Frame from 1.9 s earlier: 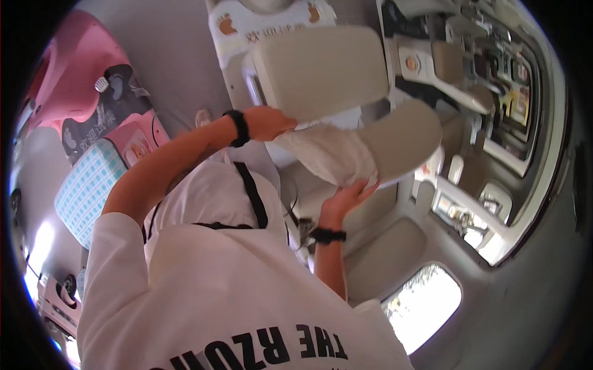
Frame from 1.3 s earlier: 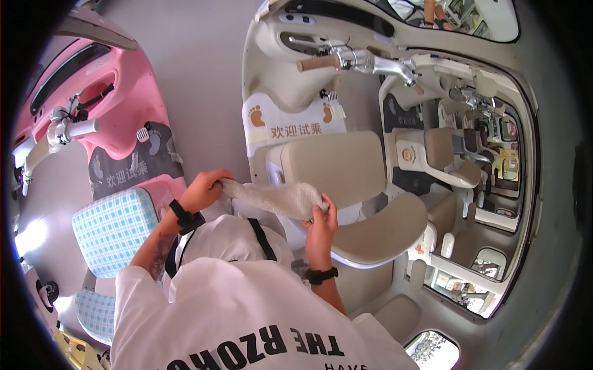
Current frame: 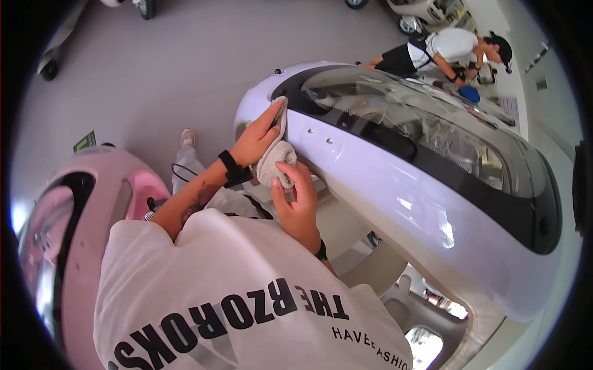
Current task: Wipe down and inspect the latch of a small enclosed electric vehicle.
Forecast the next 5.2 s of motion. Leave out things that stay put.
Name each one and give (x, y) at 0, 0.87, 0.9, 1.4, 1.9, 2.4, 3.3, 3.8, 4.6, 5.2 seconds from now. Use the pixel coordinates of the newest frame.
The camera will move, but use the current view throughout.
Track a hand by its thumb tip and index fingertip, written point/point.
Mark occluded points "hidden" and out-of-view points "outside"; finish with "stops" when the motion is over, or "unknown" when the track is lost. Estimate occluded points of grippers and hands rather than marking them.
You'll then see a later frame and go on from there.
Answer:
beige cleaning cloth: (275, 157) (266, 116) (266, 116) (273, 111) (263, 83) (246, 70) (254, 61) (255, 65) (260, 73) (262, 70)
left hand: (277, 129)/(282, 102) (284, 103)/(284, 96) (285, 103)/(285, 96) (285, 106)/(286, 98) (257, 82)/(262, 82) (262, 68)/(264, 70) (272, 81)/(278, 89) stops
right hand: (276, 181)/(279, 164) (280, 115)/(288, 107) (281, 114)/(289, 106) (282, 98)/(290, 93) (286, 77)/(295, 74) (264, 76)/(265, 73) (269, 73)/(278, 87) (273, 77)/(272, 89) (270, 79)/(273, 86) (271, 77)/(274, 79)

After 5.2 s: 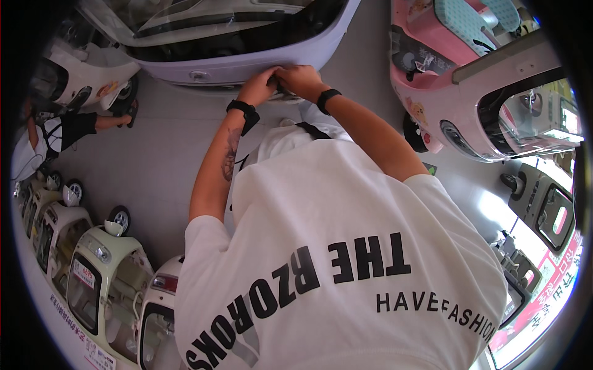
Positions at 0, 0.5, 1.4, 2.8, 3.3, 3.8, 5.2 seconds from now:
beige cleaning cloth: (286, 94) (284, 96) (283, 91) (286, 104) hidden hidden (282, 105)
left hand: (277, 81)/(279, 69) (271, 83)/(273, 77) (265, 82)/(264, 81) (273, 81)/(267, 76) (271, 81)/(263, 79) (273, 83)/(264, 79) (274, 83)/(271, 81)

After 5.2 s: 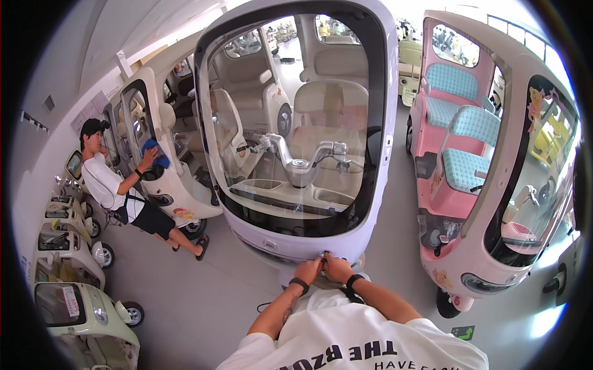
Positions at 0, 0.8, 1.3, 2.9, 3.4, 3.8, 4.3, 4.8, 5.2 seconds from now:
beige cleaning cloth: (326, 281) (329, 285) hidden (318, 137) (332, 214) (331, 287) (328, 285) (326, 278) (319, 278)
left hand: (322, 263)/(320, 261) (324, 264)/(322, 265) (305, 255)/(303, 258) (310, 162)/(295, 143) (329, 243)/(324, 234) (327, 270)/(326, 265) (324, 265)/(320, 260) stops
right hand: (326, 263)/(328, 257) (327, 265)/(331, 267) (328, 267)/(332, 264) (332, 149)/(335, 124) (334, 229)/(326, 217) (339, 270)/(341, 268) (327, 267)/(333, 270) stops

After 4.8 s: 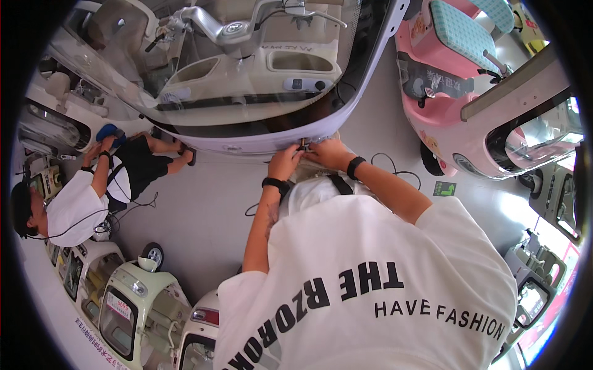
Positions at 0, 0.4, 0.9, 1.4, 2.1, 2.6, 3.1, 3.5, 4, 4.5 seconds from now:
left hand: (301, 154)/(297, 149) (304, 152)/(301, 146) (302, 152)/(299, 148) (303, 148)/(302, 146) (301, 149)/(300, 147) (300, 148)/(299, 146) (308, 147)/(308, 144) (309, 146)/(307, 147) stops
right hand: (308, 158)/(316, 156) (310, 155)/(315, 152) (311, 152)/(314, 152) (313, 151)/(317, 150) (312, 151)/(316, 150) (309, 150)/(313, 147) (313, 153)/(314, 149) (314, 144)/(316, 138) (307, 144)/(307, 140) (316, 158)/(316, 154)

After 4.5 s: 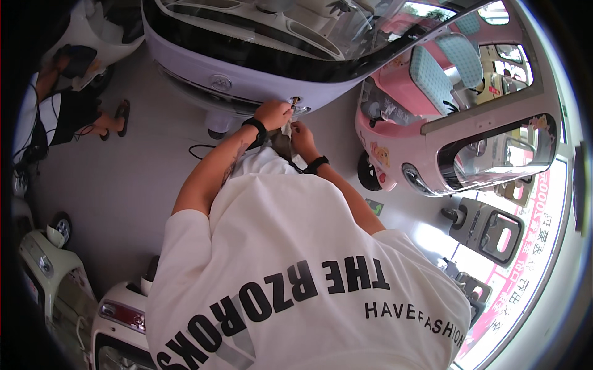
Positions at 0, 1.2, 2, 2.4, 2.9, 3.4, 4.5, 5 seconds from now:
beige cleaning cloth: (283, 142) (277, 130) (279, 132) (283, 132) (279, 130) (280, 130) (278, 146) (285, 146)
small black latch knob: hidden hidden hidden hidden hidden hidden (286, 121) (298, 119)
left hand: (292, 110)/(286, 111) (284, 107)/(282, 109) (281, 111)/(285, 113) (290, 108)/(294, 114) (288, 106)/(292, 111) (290, 106)/(293, 110) (284, 126)/(283, 127) (294, 124)/(294, 119)
right hand: (292, 127)/(291, 125) (292, 104)/(296, 110) (293, 106)/(297, 107) (296, 105)/(299, 108) (290, 104)/(291, 111) (290, 104)/(291, 113) (289, 125)/(288, 129) (298, 134)/(305, 123)

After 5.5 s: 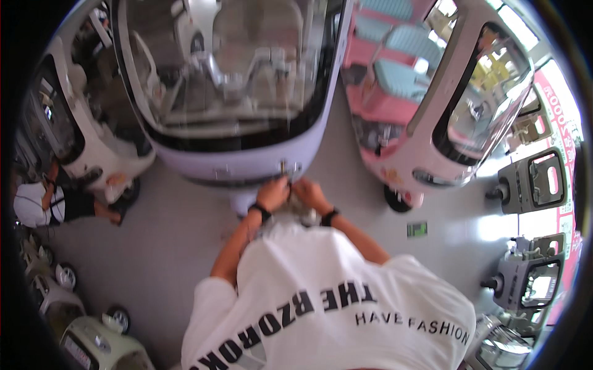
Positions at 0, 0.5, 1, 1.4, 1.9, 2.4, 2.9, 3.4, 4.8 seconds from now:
beige cleaning cloth: (295, 211) (294, 209) (288, 196) (289, 195) (282, 200) (284, 201) (288, 201) (287, 197) (287, 196)
left hand: (290, 187)/(289, 181) (293, 187)/(291, 183) (288, 177)/(289, 176) (288, 180)/(288, 179) (283, 180)/(285, 182) (284, 179)/(284, 180) (286, 182)/(283, 181) (284, 177)/(282, 177) (281, 177)/(280, 180)
right hand: (296, 186)/(298, 187) (296, 187)/(297, 185) (294, 178)/(293, 181) (292, 182)/(291, 182) (286, 182)/(285, 185) (288, 177)/(288, 180) (288, 177)/(286, 182) (286, 177)/(288, 178) (289, 175)/(291, 174)

